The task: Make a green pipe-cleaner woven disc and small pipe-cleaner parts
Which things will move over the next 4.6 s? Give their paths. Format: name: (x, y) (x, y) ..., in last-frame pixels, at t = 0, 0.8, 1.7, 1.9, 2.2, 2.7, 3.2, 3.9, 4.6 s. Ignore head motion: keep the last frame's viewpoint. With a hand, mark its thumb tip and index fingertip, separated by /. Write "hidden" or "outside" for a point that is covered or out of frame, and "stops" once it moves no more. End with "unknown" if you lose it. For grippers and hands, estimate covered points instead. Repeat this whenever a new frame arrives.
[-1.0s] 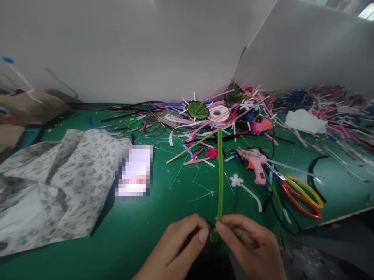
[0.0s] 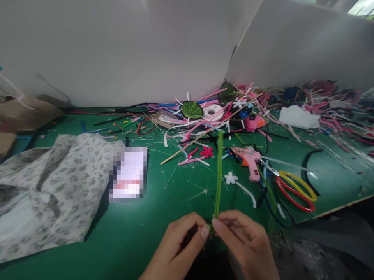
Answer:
green pipe cleaner with coiled end: (219, 185) (232, 192) (242, 202) (242, 199) (238, 172) (227, 168) (228, 168) (227, 168) (224, 167)
left hand: (209, 225)/(204, 246) (205, 218)/(199, 237) (204, 226)/(201, 236) (205, 219)/(201, 231) (200, 207)/(198, 206) (201, 200)/(201, 187) (204, 196)/(205, 187) (203, 196)/(204, 187) (203, 200)/(205, 188)
right hand: (212, 222)/(215, 223) (211, 217)/(213, 218) (210, 217)/(226, 211) (213, 214)/(225, 206) (217, 189)/(224, 178) (211, 185)/(217, 174) (212, 185)/(217, 175) (211, 184)/(217, 172) (209, 185)/(216, 170)

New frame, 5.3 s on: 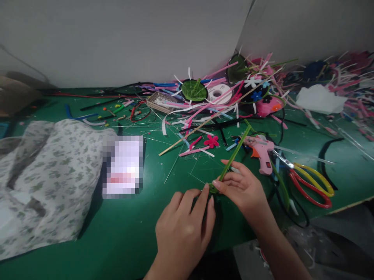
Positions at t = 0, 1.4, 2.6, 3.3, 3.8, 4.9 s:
green pipe cleaner with coiled end: (231, 159) (232, 158) (224, 160) (224, 159) (204, 151) (197, 153)
left hand: (209, 200)/(211, 186) (209, 203)/(211, 184) (201, 207)/(208, 184) (207, 189)/(212, 184) stops
right hand: (214, 182)/(222, 163) (213, 183)/(222, 164) (220, 189)/(213, 188) (222, 187)/(216, 185) (219, 182)/(218, 177) (227, 200)/(220, 186)

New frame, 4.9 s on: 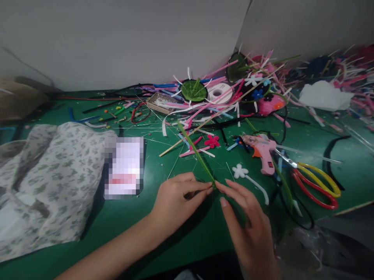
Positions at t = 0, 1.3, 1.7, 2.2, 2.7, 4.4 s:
green pipe cleaner with coiled end: (197, 154) (185, 171) (185, 169) (197, 184) (201, 203) (181, 183)
left hand: (208, 189)/(214, 186) (208, 187)/(206, 180) (199, 186)/(206, 177) (191, 183)/(190, 185) (194, 211)/(195, 219) (196, 246)/(191, 248)
right hand: (227, 201)/(220, 187) (215, 192)/(212, 185) (217, 190)/(211, 188) (217, 188)/(211, 189) (216, 187)/(213, 187) (218, 192)/(218, 186)

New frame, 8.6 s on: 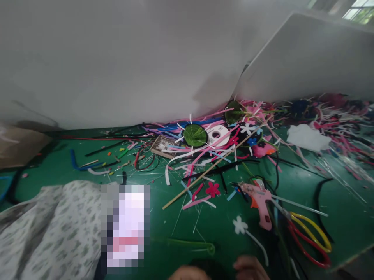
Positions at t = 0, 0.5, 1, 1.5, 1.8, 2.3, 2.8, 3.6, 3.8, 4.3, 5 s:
pink hot glue gun: (259, 199) (259, 199) (259, 199) (259, 199) (259, 199) (259, 199) (259, 199) (259, 199) (259, 199) (259, 199) (273, 198)

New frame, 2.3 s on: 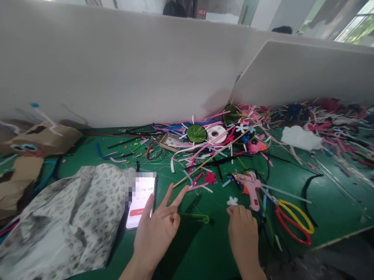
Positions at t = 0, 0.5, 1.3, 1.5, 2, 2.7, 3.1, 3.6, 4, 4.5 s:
pink hot glue gun: (250, 187) (250, 187) (250, 187) (250, 187) (250, 187) (261, 186) (250, 208) (261, 207) (257, 210) (288, 207)
left hand: (157, 197)/(173, 185) (153, 212)/(170, 196) (158, 213)/(174, 198) (160, 213)/(175, 197) (161, 211)/(172, 201) (182, 238)/(185, 229) (202, 229)/(207, 219) (220, 225)/(219, 214) (252, 216)/(247, 216) (221, 187)/(216, 187)
right hand: (232, 212)/(229, 214) (236, 220)/(233, 213) (229, 222)/(230, 225) (234, 227)/(235, 230) (239, 206)/(236, 195) (254, 190)/(265, 194) (245, 216)/(262, 203) (256, 215)/(270, 201) (251, 219)/(268, 201) (277, 215)/(296, 204)

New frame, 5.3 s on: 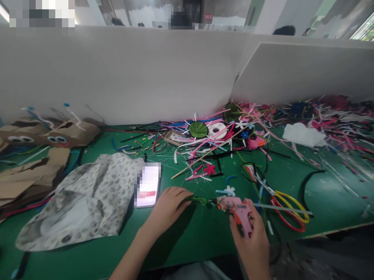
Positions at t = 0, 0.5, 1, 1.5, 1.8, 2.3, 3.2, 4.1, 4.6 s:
green pipe cleaner with coiled end: (192, 198) (194, 200) (190, 200) (190, 200) (190, 200) (190, 200) (190, 236) (186, 233) (189, 236)
pink hot glue gun: (237, 209) (236, 215) (232, 217) (245, 207) (240, 186) stops
left hand: (189, 202)/(194, 196) (191, 204)/(198, 199) (184, 212)/(188, 208) (197, 206)/(201, 198) (209, 192)/(204, 192) (211, 198)/(200, 203) (205, 210)/(202, 218) (199, 202)/(197, 208) (198, 203)/(197, 208)
right hand: (233, 216)/(250, 201) (233, 221)/(250, 207) (230, 224)/(246, 211) (236, 211)/(264, 203) (237, 194)/(252, 183) (214, 216)/(219, 214) (214, 214)/(209, 210) (208, 210)/(203, 206) (209, 210)/(204, 207)

